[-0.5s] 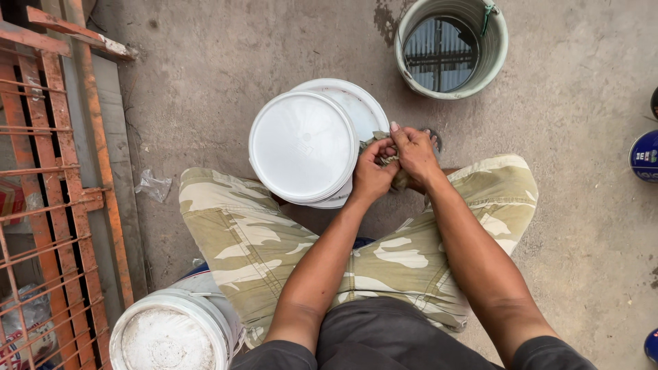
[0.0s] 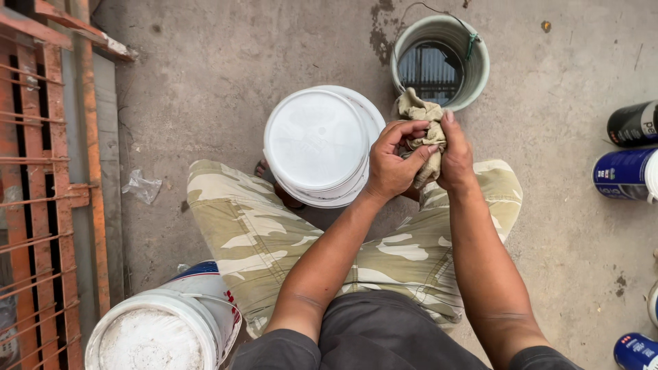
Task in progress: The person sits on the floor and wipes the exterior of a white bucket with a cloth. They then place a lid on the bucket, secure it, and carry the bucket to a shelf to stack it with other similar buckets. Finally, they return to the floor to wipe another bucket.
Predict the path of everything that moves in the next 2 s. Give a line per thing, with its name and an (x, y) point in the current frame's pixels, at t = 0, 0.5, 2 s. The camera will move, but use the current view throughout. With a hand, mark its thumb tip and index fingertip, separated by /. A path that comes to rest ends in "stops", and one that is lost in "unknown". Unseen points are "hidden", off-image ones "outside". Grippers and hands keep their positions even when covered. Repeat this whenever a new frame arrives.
crumpled olive cloth: (425, 132) (316, 137) (278, 130)
left hand: (435, 144)/(423, 122) (313, 144)/(300, 127) (260, 142)/(258, 132)
right hand: (441, 110)/(422, 102) (307, 126)/(310, 106) (292, 159)/(286, 126)

